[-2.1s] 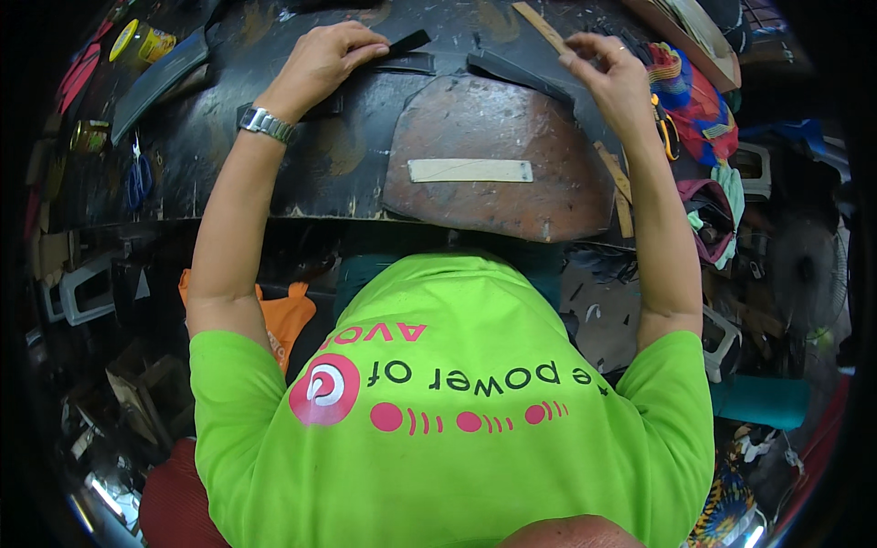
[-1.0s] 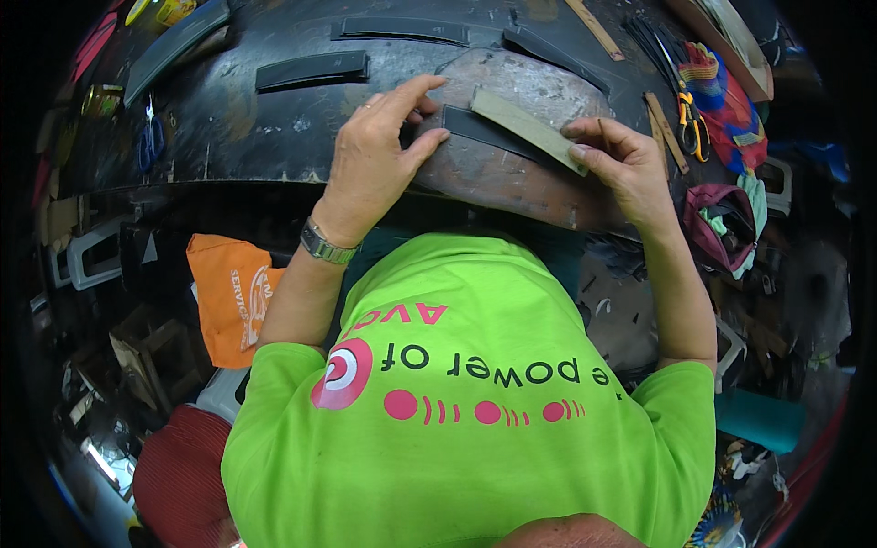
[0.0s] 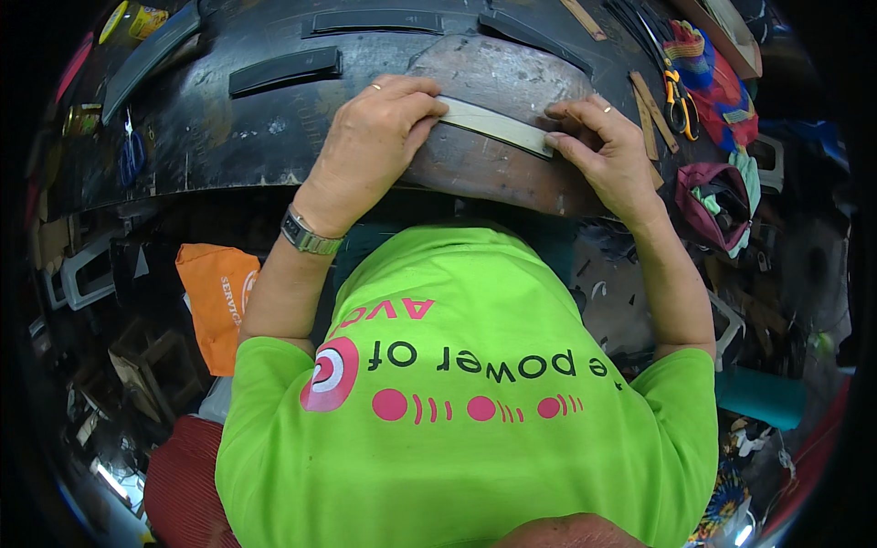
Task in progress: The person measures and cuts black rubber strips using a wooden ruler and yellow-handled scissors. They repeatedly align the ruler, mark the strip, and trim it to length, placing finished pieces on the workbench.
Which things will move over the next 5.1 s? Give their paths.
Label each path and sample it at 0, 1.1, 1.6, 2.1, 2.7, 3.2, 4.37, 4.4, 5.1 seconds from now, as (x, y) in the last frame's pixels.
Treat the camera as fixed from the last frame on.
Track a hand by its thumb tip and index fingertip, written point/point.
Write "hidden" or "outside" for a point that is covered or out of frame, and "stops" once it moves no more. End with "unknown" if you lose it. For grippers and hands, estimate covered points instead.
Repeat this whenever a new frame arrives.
left hand: (428, 118)/(438, 103) (314, 313)/(313, 307) (332, 371)/(328, 366) (334, 376)/(332, 370) (333, 387)/(331, 381) (323, 379)/(322, 374) (370, 229)/(364, 223) (372, 228)/(365, 222) (482, 224)/(483, 189)
right hand: (554, 140)/(550, 113) (559, 248)/(557, 239) (556, 319)/(545, 299) (571, 324)/(567, 317) (575, 363)/(567, 357) (563, 366)/(553, 361) (562, 252)/(563, 252) (564, 250)/(564, 250) (534, 234)/(534, 224)

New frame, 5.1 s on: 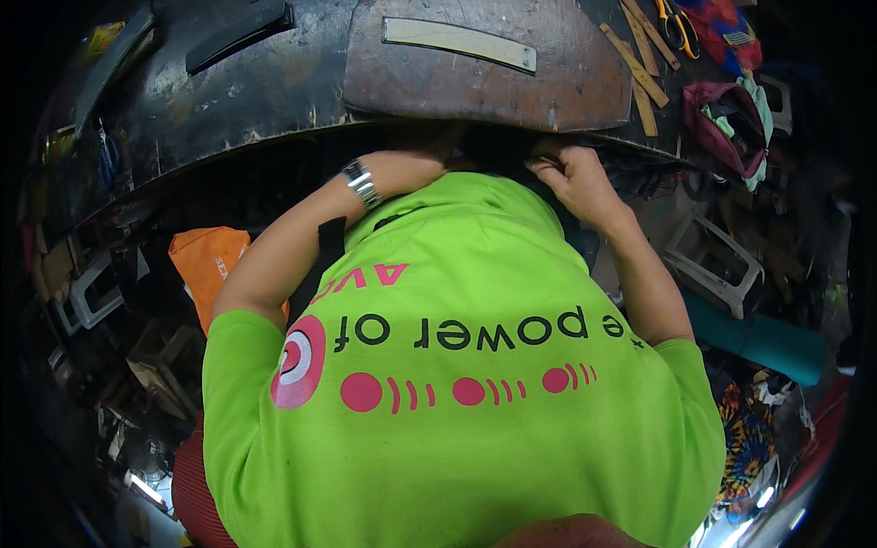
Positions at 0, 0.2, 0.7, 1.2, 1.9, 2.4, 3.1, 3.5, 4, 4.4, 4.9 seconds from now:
pale olive template strip: (459, 40) (459, 40) (458, 41) (457, 40) (455, 41) (463, 45) (456, 43) (462, 42) (464, 43) (460, 45) outside
black rubber strip: hidden hidden (458, 52) (457, 52) hidden hidden hidden hidden hidden hidden (471, 20)
thin marking pen: hidden hidden hidden hidden hidden (618, 64) (595, 64) (583, 64) (621, 41) (618, 44) (615, 47)
left hand: (474, 161)/(472, 125) (537, 137)/(525, 114) (513, 133)/(499, 121) (398, 143)/(401, 91) (445, 141)/(479, 57) (429, 124)/(480, 56) (423, 107)/(493, 59) (433, 108)/(493, 59) (447, 116)/(483, 48) (429, 51)/(432, 20) (427, 14)/outside
right hand: (532, 166)/(531, 156) (525, 169)/(531, 158) (529, 76)/(531, 46) (525, 75)/(531, 48) (530, 66)/(528, 48) (610, 47)/(586, 37) (531, 67)/(528, 57) (540, 71)/(541, 62) (584, 27)/(568, 16) (519, 57)/(522, 41) (582, 45)/(583, 32)

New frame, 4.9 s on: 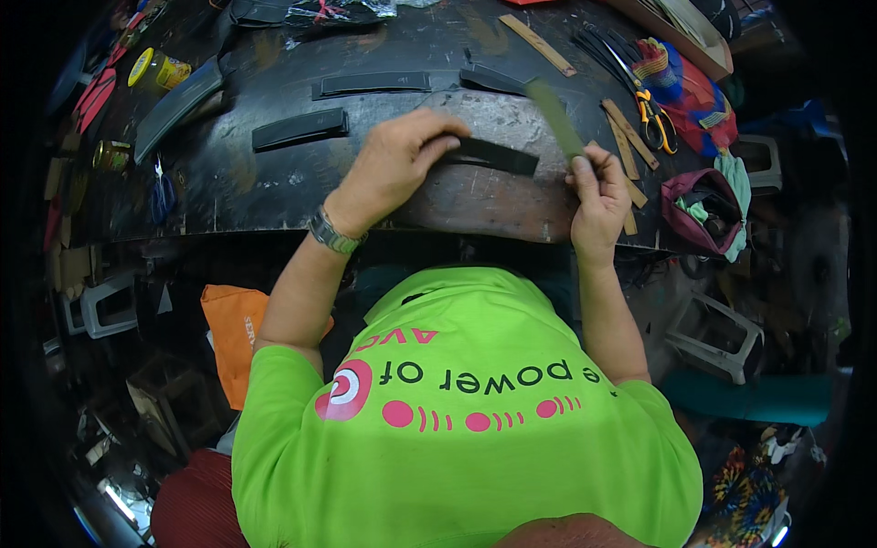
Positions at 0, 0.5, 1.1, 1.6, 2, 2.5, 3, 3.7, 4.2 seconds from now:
pale olive template strip: (555, 121) (572, 115) (574, 115) (550, 120) (548, 123) (531, 134) (471, 151) (468, 153) (478, 156)
black rubber strip: (486, 153) (516, 87) (514, 76) (500, 71) stops
black rubber strip: (374, 82) (374, 82) (374, 82) (384, 84) (383, 74) (477, 164) (447, 170) (449, 168) (467, 169)
thin marking pen: (599, 162) (616, 171) (619, 170) (603, 168) (603, 168) (597, 164) hidden hidden hidden
left hand: (454, 141)/(462, 123) (496, 82)/(497, 68) (492, 76)/(495, 55) (383, 88)/(388, 63) (381, 79)/(381, 66) (465, 183)/(471, 162) (424, 190)/(427, 165) (431, 191)/(435, 157) (433, 194)/(436, 158)
right hand: (572, 163)/(574, 151) (589, 160)/(590, 148) (590, 160)/(593, 148) (576, 161)/(575, 146) (578, 161)/(576, 148) (568, 162)/(568, 147) (516, 162)/(509, 143) (512, 161)/(503, 144) (529, 165)/(527, 140)

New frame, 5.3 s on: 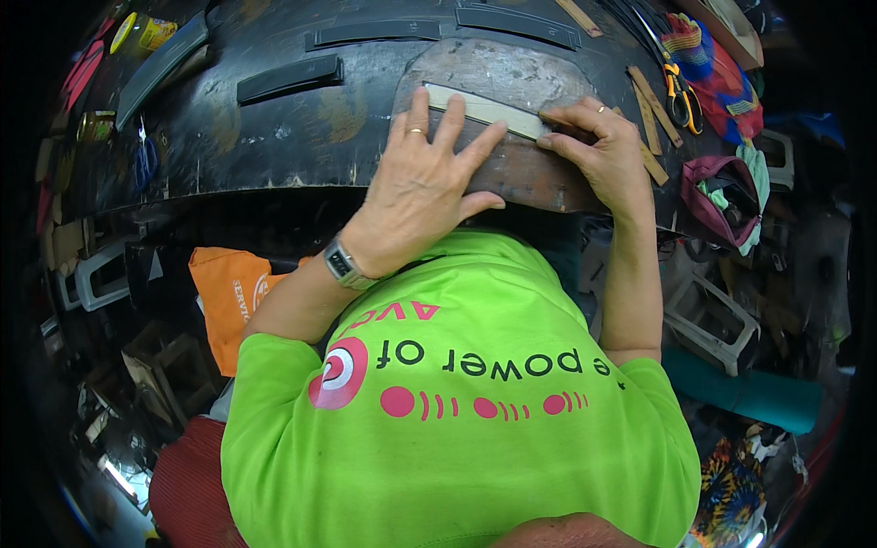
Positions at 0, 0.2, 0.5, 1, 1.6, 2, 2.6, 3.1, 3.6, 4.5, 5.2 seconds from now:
pale olive template strip: (482, 110) (487, 110) (486, 112) (488, 111) (488, 111) (487, 110) (493, 111) (523, 84) (601, 77) (595, 70) (571, 69)
black rubber strip: hidden hidden hidden hidden hidden hidden hidden (496, 109) (525, 28) (516, 25) (516, 25)
black rubber strip: (377, 32) (377, 32) (377, 32) (377, 32) (377, 32) (377, 32) (377, 32) (377, 32) (377, 32) (379, 26) (502, 116)
thin marking pen: hidden hidden (624, 123) (588, 122) (590, 125) (578, 129) hidden hidden (646, 129) hidden hidden
left hand: (488, 193)/(501, 126) (500, 204)/(518, 129) (494, 202)/(524, 130) (487, 200)/(525, 132) (476, 192)/(526, 129) (477, 192)/(524, 129) (453, 115)/(455, 79) (447, 97)/(457, 74) (489, 11)/outside (371, 37)/(375, 14) (484, 103)/(490, 78)
right hand: (546, 142)/(547, 116) (562, 126)/(559, 110) (619, 114)/(595, 98) (558, 129)/(556, 115) (567, 128)/(568, 118) (546, 155)/(546, 131) (545, 123)/(543, 108) (566, 119)/(578, 112) (621, 116)/(629, 113) (600, 117)/(617, 89) (600, 115)/(605, 100)

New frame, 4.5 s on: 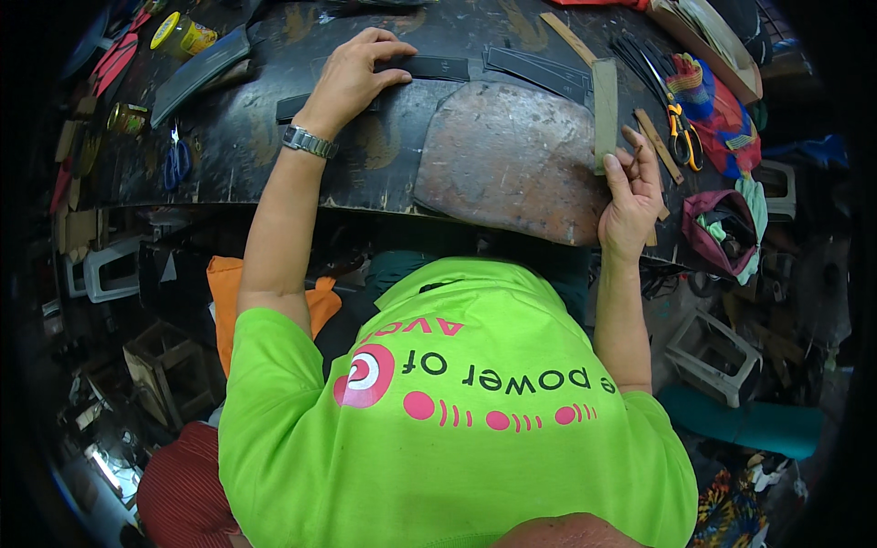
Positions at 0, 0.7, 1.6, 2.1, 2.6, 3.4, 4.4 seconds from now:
pale olive template strip: (604, 114) (583, 113) (495, 154) (496, 150) (499, 151) stops
black rubber strip: (418, 66) (521, 155) (494, 141) (495, 140) (499, 141) stops
left hand: (404, 73)/(408, 50) (505, 143)/(511, 119) (442, 172)/(454, 148) (441, 176)/(455, 150) (441, 175)/(455, 151) (451, 150)/(454, 140) (509, 230)/(521, 164)
right hand: (608, 158)/(623, 131) (608, 155)/(612, 141) (546, 157)/(538, 140) (544, 155)/(538, 139) (550, 160)/(548, 136) (556, 172)/(559, 148) (598, 143)/(589, 129)

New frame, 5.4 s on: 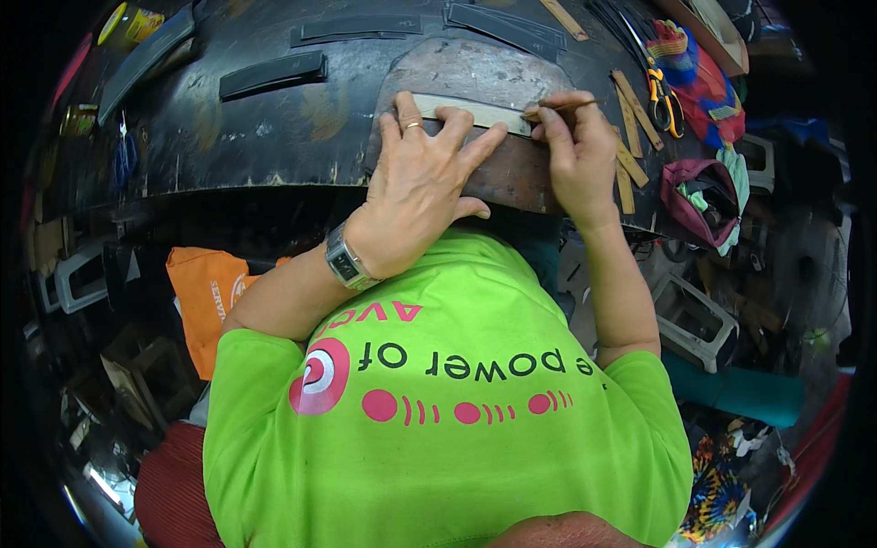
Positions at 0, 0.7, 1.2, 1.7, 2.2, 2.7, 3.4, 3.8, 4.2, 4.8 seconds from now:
pale olive template strip: (474, 114) (465, 110) (467, 108) (467, 112) (468, 111) (467, 112) (468, 113) (465, 114) (479, 110) (589, 57)
black rubber strip: (471, 101) (471, 101) (471, 101) (471, 101) (471, 101) (471, 101) (470, 103) (467, 103) (474, 120) (502, 27)
thin marking pen: (563, 107) (562, 107) (554, 135) (574, 127) (582, 120) (563, 141) hidden hidden hidden (630, 113)
left hand: (477, 207)/(499, 128) (466, 202)/(502, 125) (460, 198)/(510, 126) (455, 194)/(514, 120) (447, 192)/(516, 120) (453, 185)/(510, 122) (434, 118)/(440, 89) (435, 122)/(446, 89) (441, 113)/(449, 84) (465, 16)/outside
right hand: (534, 129)/(531, 108) (543, 113)/(544, 105) (536, 133)/(537, 122) (550, 130)/(553, 118) (558, 122)/(561, 110) (542, 137)/(544, 127) (519, 132)/(523, 113) (518, 136)/(524, 118) (538, 128)/(545, 113) (602, 106)/(611, 100)

